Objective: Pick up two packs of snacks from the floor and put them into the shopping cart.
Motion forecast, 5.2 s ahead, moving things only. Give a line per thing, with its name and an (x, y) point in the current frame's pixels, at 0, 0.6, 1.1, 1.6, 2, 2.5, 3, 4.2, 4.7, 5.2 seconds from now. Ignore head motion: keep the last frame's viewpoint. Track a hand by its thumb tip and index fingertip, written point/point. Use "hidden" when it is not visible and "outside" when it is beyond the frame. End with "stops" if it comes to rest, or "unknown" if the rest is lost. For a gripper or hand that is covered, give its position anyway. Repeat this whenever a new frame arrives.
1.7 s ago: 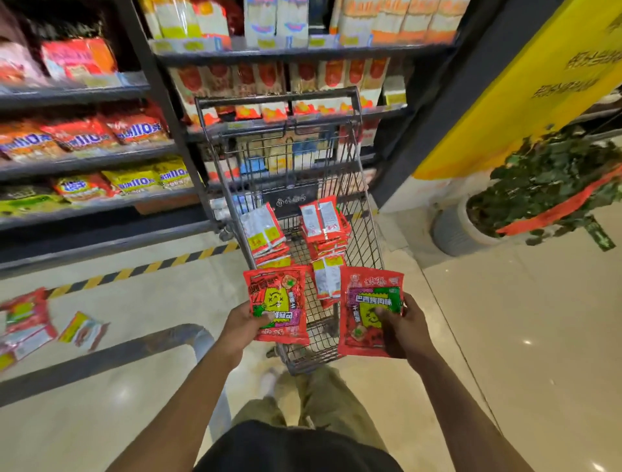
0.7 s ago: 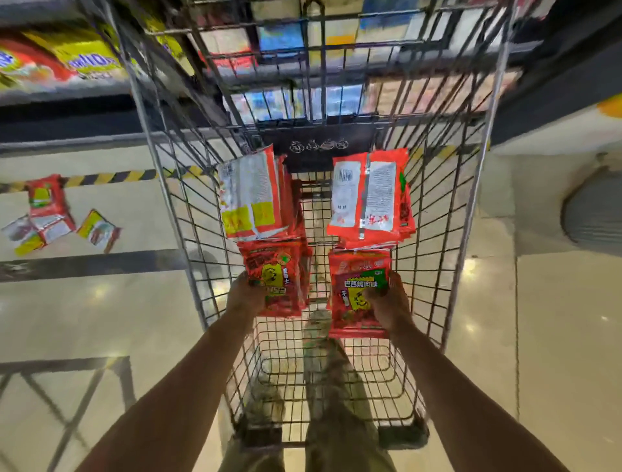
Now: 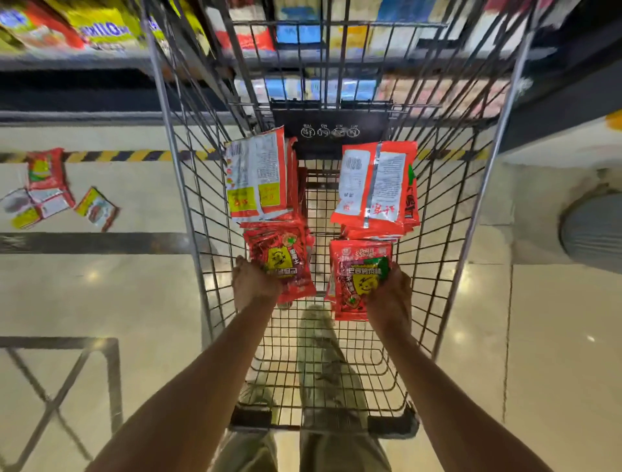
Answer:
red snack pack with yellow cartoon face: (45, 168) (45, 168) (45, 168) (45, 168) (45, 168) (45, 168) (45, 168) (45, 169) outside outside
white and yellow noodle pack: (96, 208) (96, 208) (96, 208) (96, 208) (96, 208) (96, 208) (96, 208) (94, 209) (57, 211) outside
left hand: (273, 275)/(247, 265) (68, 418)/(35, 370) outside outside outside outside outside (47, 164)/(45, 168) outside outside
right hand: (368, 284)/(380, 265) (224, 345)/(241, 289) outside outside outside outside outside (90, 213)/(104, 196) (53, 211)/(59, 208) outside

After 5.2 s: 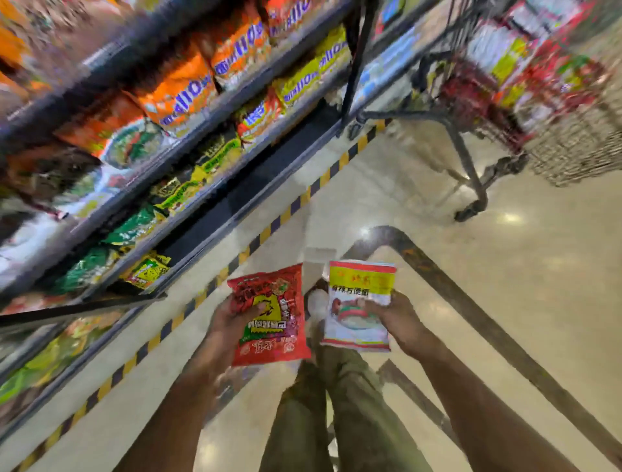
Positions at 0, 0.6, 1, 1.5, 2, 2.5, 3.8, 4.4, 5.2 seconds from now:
red snack pack with yellow cartoon face: (268, 315) (520, 299) outside outside outside outside (537, 89) (533, 97) (533, 97)
white and yellow noodle pack: (359, 305) outside outside outside outside outside (571, 64) stops
left hand: (270, 306)/(263, 295) (560, 304)/(520, 266) outside outside outside outside (565, 69)/(540, 74) outside/(598, 132) outside/(580, 437)
right hand: (363, 306)/(362, 297) outside outside outside outside outside (605, 34)/(600, 20) outside/(621, 32) (599, 290)/(557, 267)

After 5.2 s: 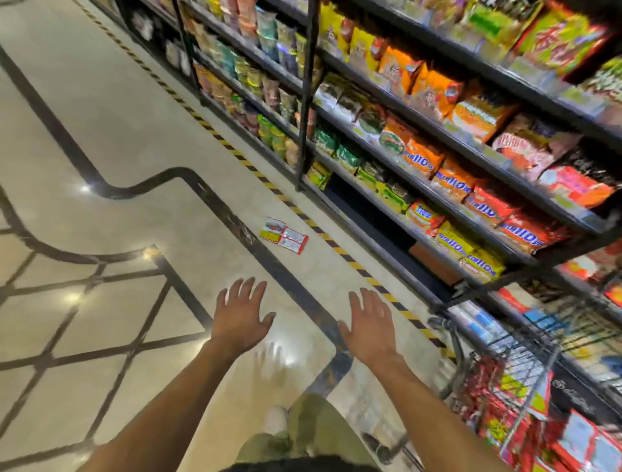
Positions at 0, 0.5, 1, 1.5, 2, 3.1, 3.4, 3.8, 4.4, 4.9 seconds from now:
white and yellow noodle pack: (273, 230) (273, 230) (273, 230) (273, 230) (273, 230) (270, 193) (280, 180) (299, 192) (343, 278) (431, 358)
red snack pack with silver back label: (293, 240) (293, 240) (293, 240) (293, 240) (293, 240) (303, 217) (309, 213) (326, 251) (366, 428) outside
left hand: (275, 311)/(263, 282) (263, 215)/(253, 197) (266, 169)/(261, 156) (270, 190)/(268, 182) (273, 224)/(270, 217) (271, 191)/(273, 193) (278, 177)/(285, 177) (295, 186)/(306, 187) (336, 273)/(352, 270) (427, 352)/(443, 351)
right hand: (341, 324)/(354, 297) (308, 231)/(324, 215) (301, 183)/(313, 171) (290, 195)/(302, 187) (287, 229)/(295, 222) (303, 213)/(308, 211) (311, 209)/(315, 209) (324, 255)/(334, 247) (357, 447)/(382, 440) outside

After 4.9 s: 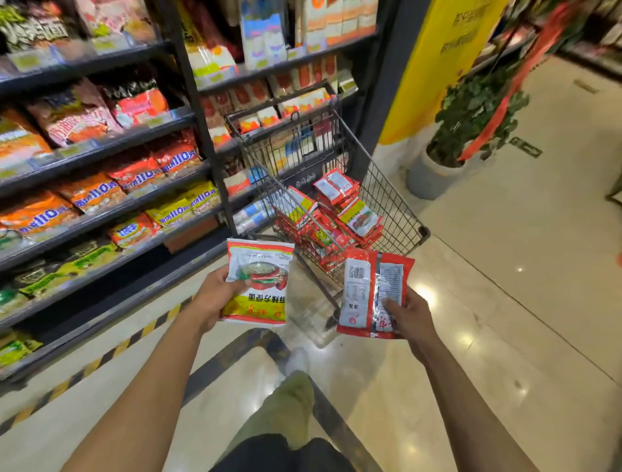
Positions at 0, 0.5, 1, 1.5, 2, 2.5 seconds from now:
white and yellow noodle pack: (258, 281) (305, 219) (336, 202) (340, 210) (324, 227) (329, 216)
red snack pack with silver back label: (374, 293) (398, 226) (397, 197) (376, 207) (360, 223) (357, 216)
left hand: (251, 285)/(253, 271) (301, 220)/(300, 208) (333, 198)/(327, 193) (344, 210)/(331, 207) (321, 221)/(311, 224) (331, 219)/(314, 208)
right hand: (382, 297)/(384, 282) (406, 221)/(404, 213) (405, 186)/(401, 184) (383, 197)/(378, 195) (364, 213)/(361, 211) (365, 212)/(363, 197)

